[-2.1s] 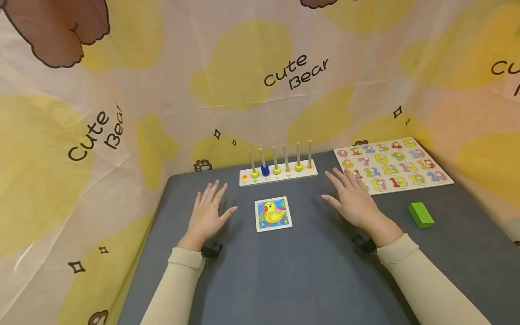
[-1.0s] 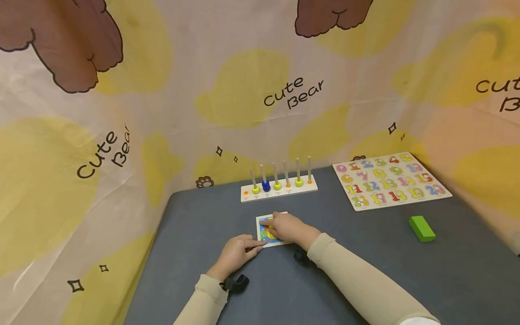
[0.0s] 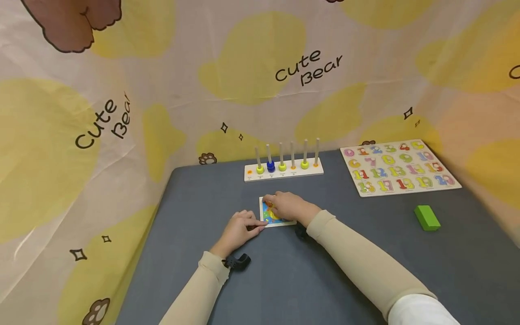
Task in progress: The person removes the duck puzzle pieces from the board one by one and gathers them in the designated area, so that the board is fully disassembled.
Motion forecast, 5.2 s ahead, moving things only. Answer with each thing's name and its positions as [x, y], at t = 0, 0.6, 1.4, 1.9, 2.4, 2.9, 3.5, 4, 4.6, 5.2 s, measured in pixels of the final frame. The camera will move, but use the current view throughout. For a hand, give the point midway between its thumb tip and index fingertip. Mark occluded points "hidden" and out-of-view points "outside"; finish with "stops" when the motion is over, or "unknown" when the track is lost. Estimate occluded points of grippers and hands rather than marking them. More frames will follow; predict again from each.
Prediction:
blue corner puzzle piece with orange patch: [266, 204] [266, 202] [266, 201] [267, 200] [267, 198] [267, 196] [283, 188] [307, 196] stops
right hand: [263, 208] [260, 205] [261, 202] [265, 201] [261, 201] [261, 199] [278, 189] [301, 198] [300, 197] [266, 201]

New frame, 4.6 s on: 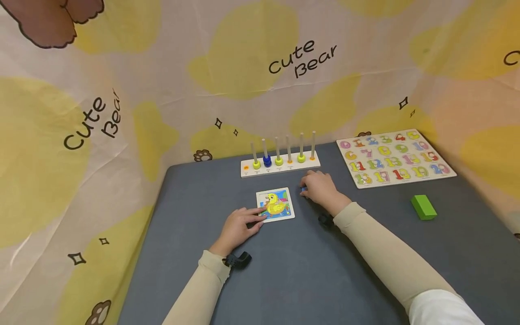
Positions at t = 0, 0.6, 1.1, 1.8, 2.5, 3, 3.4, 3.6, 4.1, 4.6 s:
duck head puzzle piece: [272, 197] [271, 197] [270, 196] [272, 195] [296, 182] [323, 190] stops
right hand: [297, 191] [263, 197] [265, 199] [267, 197] [292, 184] [320, 191] [318, 190] [300, 189] [273, 197] [275, 196]

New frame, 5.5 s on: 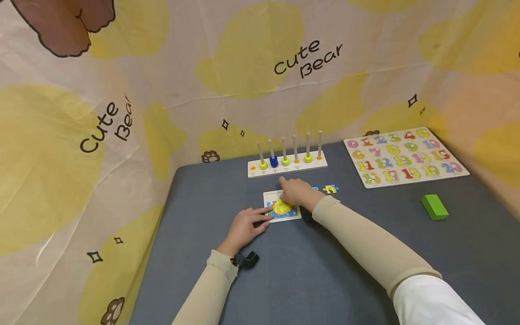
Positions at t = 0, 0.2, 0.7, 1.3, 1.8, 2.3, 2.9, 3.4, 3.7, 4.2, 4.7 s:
blue and green corner puzzle piece with pink tab: hidden hidden [287, 192] [290, 191] [305, 173] [346, 181] [348, 184] stops
right hand: [278, 193] [279, 194] [280, 193] [282, 195] [299, 179] [340, 185] [340, 185] [284, 195] [268, 205] stops

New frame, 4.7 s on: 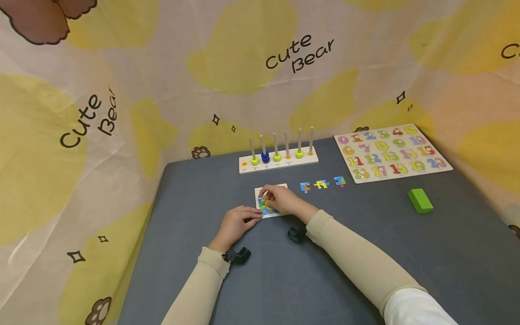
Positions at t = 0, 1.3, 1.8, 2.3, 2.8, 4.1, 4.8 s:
blue, orange and yellow edge puzzle piece: [263, 200] [309, 200] stops
yellow duck body puzzle piece: [273, 201] [273, 201] [273, 201] [273, 197] [273, 198] [278, 192] [328, 197]
right hand: [260, 201] [309, 199] [306, 200] [269, 197] [267, 198] [274, 192] [328, 196]

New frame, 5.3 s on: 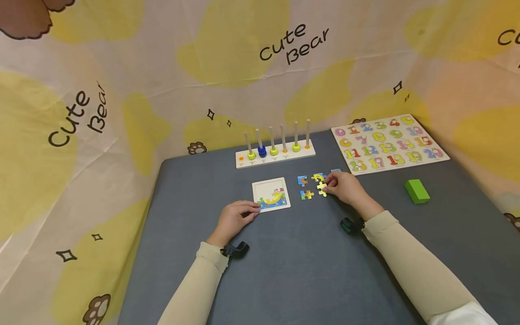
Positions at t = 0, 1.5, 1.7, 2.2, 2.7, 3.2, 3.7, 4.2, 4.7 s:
pink and yellow duck tail puzzle piece: [279, 191] [279, 192] [278, 192] [278, 189] [315, 176] [341, 188] stops
right hand: [323, 187] [271, 195] [271, 195] [274, 192] [310, 178] [337, 186] [341, 188] [290, 194] [257, 205]

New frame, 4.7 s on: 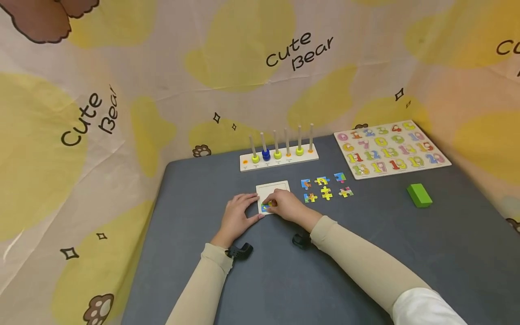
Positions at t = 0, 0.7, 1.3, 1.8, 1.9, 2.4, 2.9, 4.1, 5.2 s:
blue water corner puzzle piece: [266, 208] [266, 207] [266, 205] [267, 204] [267, 204] [287, 191] [315, 210] hidden hidden
right hand: [261, 207] [261, 206] [263, 205] [265, 202] [266, 201] [284, 186] [311, 205] [289, 206] [268, 206]

